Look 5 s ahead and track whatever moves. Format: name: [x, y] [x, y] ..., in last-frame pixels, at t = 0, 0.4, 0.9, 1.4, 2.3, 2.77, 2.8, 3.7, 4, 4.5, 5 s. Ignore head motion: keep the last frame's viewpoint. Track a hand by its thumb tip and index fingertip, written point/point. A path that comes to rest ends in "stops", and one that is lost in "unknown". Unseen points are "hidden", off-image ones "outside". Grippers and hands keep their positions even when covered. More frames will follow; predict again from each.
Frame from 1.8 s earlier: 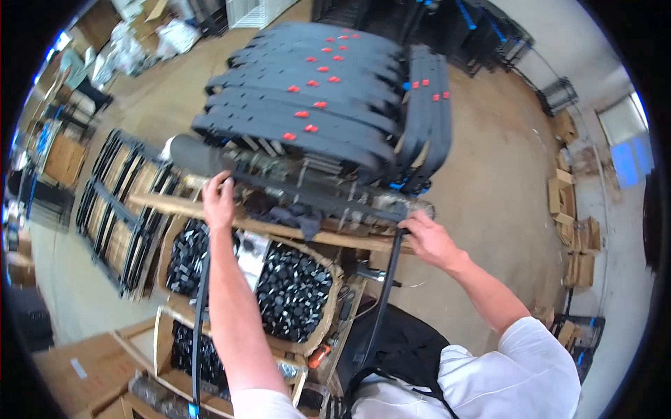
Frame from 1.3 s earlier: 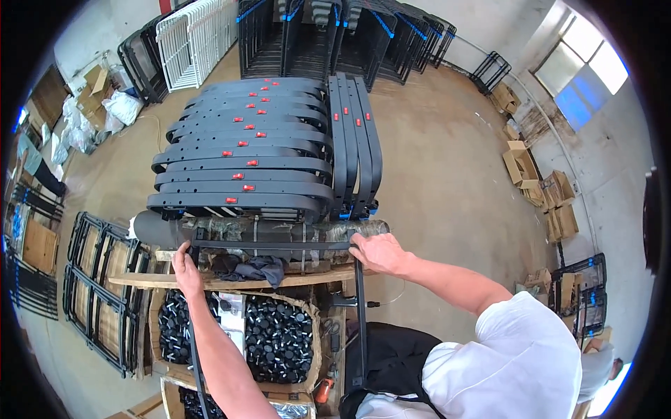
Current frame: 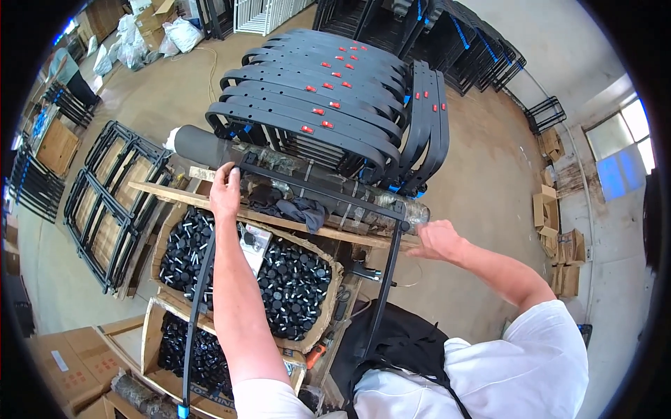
black tubular metal frame with blue clips: [288, 304] [288, 302] [287, 303] [284, 311] [278, 309] [271, 322] [270, 322] [266, 316] stops
black threaded knob: hidden hidden hidden hidden hidden hidden hidden hidden hidden [170, 247] [281, 326]
left hand: [232, 172]/[232, 163] [235, 172]/[231, 162] [233, 174]/[226, 161] [253, 167]/[216, 158] [216, 173]/[200, 180] [243, 174]/[228, 172] [245, 172]/[231, 171] [187, 251]/[178, 242] [188, 250]/[179, 242] [176, 246]/[173, 250] [271, 333]/[279, 320]
right hand: [409, 251]/[424, 237] [419, 230]/[417, 224] [419, 233]/[420, 232] [398, 227]/[412, 225] [394, 227]/[409, 225] [395, 231]/[405, 223] [397, 229]/[407, 222] [402, 227]/[412, 220] [401, 227]/[411, 218] [401, 225]/[409, 215] [294, 326]/[273, 313]

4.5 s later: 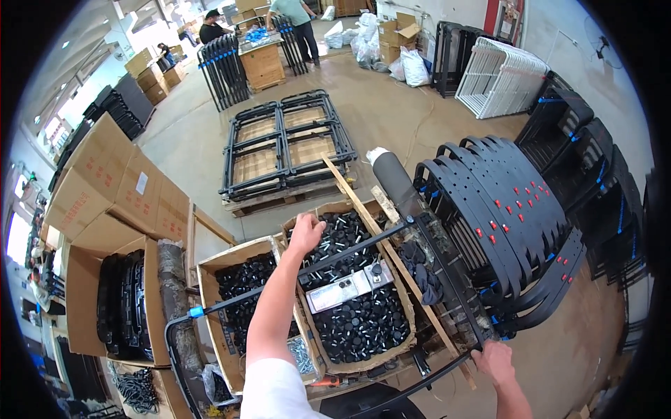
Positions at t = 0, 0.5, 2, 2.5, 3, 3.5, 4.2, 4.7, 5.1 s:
black threaded knob: [318, 221] [349, 339] [343, 413] [345, 417] [339, 415] [346, 414] [347, 414] [341, 412] [348, 411]
black threaded knob: hidden hidden hidden [364, 354] [290, 271] [285, 266] [283, 266] stops
left hand: [323, 225]/[317, 225] [338, 336]/[350, 334] [344, 418]/[345, 406] outside/[347, 411] outside/[350, 413] outside/[356, 411] outside/[353, 408] [356, 416]/[344, 403] [352, 417]/[353, 404]
right hand: [476, 348]/[487, 345] [358, 346]/[355, 326] [370, 376]/[373, 368] [363, 359]/[361, 347] [295, 277]/[285, 268] [283, 268]/[282, 261] [286, 271]/[294, 265] [277, 268]/[282, 254] [277, 270]/[287, 255]

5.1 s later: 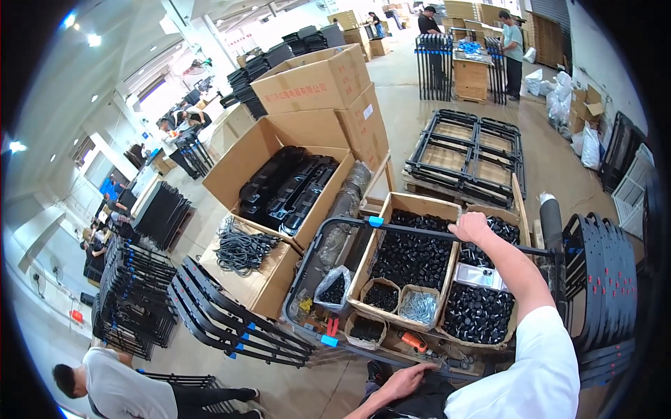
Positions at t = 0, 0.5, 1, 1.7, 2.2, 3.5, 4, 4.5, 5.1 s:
left hand: [426, 374]/[435, 365] [427, 374]/[430, 361] [434, 376]/[432, 360] [434, 376]/[429, 360] [433, 378]/[437, 362] [437, 375]/[434, 356] [433, 376]/[431, 362] [429, 375]/[440, 354] [283, 286]/[278, 280]
right hand: [455, 230]/[466, 226] [466, 240]/[470, 229] [471, 230]/[472, 224] [476, 241]/[478, 235] [472, 236]/[472, 231] [469, 233]/[469, 227] [459, 234]/[463, 228] [457, 235]/[463, 226] [424, 378]/[431, 365]

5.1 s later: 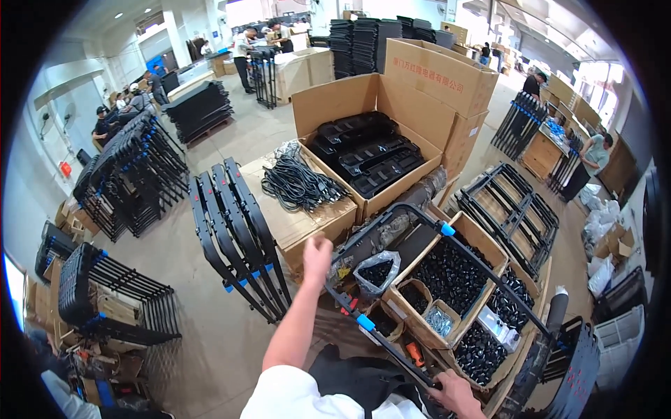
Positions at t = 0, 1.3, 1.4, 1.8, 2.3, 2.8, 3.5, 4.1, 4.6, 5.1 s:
black power cord: hidden [286, 185] [283, 182] [273, 139] [383, 258] [397, 314] [398, 324] [399, 324] stops
left hand: [330, 245]/[325, 236] [278, 176]/[279, 175] [280, 175]/[282, 173] [289, 139]/[287, 134] [376, 272]/[381, 275] [387, 329]/[380, 324] [391, 339]/[382, 330] stops
right hand: [430, 391]/[438, 381] [443, 403]/[454, 392] [445, 404]/[456, 394] [438, 395]/[453, 392] [436, 393]/[447, 400] [436, 399]/[448, 396] [441, 401]/[444, 402] [439, 401]/[444, 398] [441, 402]/[446, 400] [440, 397]/[444, 396]

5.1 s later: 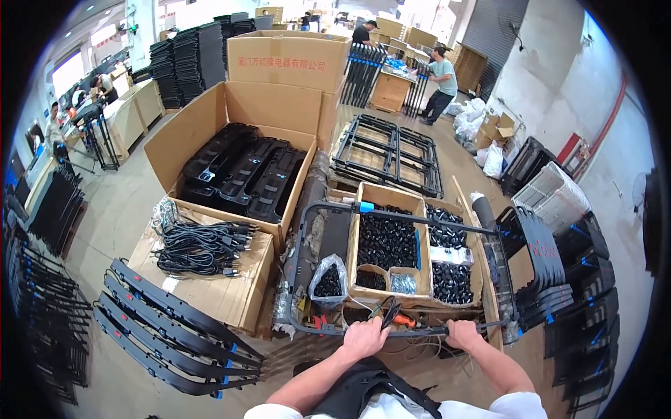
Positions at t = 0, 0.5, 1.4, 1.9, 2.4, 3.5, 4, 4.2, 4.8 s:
black power cord: [389, 315] [388, 315] [412, 302] [417, 305] [410, 326] [406, 343] [418, 360] [393, 370] [333, 367]
left hand: [389, 331]/[376, 329] [389, 331]/[376, 330] [405, 325]/[404, 339] [418, 333]/[420, 343] [395, 361]/[385, 367] [376, 324]/[372, 310] [403, 345]/[406, 329] [373, 348]/[373, 338] [313, 347]/[320, 347]
right hand: [454, 334]/[455, 331] [445, 330]/[451, 328] [429, 266]/[420, 271] [432, 240]/[429, 241] [438, 233]/[431, 236] [410, 345]/[402, 348] [421, 361]/[416, 374] [398, 366]/[397, 378] [339, 367]/[340, 375]

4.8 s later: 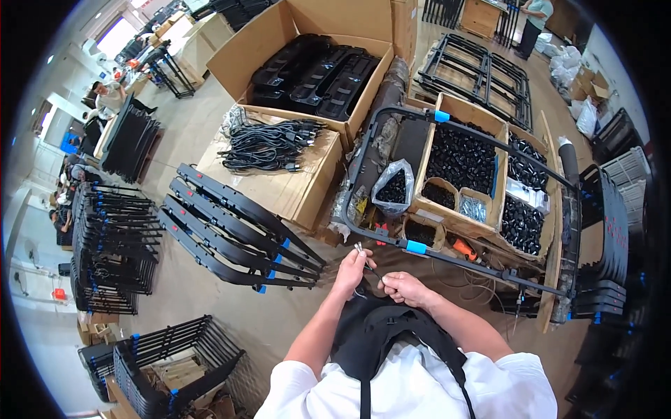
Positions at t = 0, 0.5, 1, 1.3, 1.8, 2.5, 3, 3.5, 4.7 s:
black power cord: [377, 279] [375, 275] [372, 272] [371, 274] [369, 277] [367, 273] [361, 265] [364, 260] [360, 254]
left hand: [363, 253]/[371, 254] [371, 248]/[379, 250] [370, 244]/[376, 249] [373, 245]/[378, 254] [370, 248]/[373, 253] [366, 248]/[367, 255] [347, 276]/[349, 270] [358, 285]/[358, 289] [352, 271]/[350, 273]
right hand: [383, 279]/[382, 289] [381, 280]/[377, 288] [376, 277]/[372, 285] [377, 279]/[372, 288] [372, 281]/[367, 290] [371, 279]/[364, 289] [364, 259]/[357, 262] [382, 237]/[386, 235] [373, 182]/[375, 185]

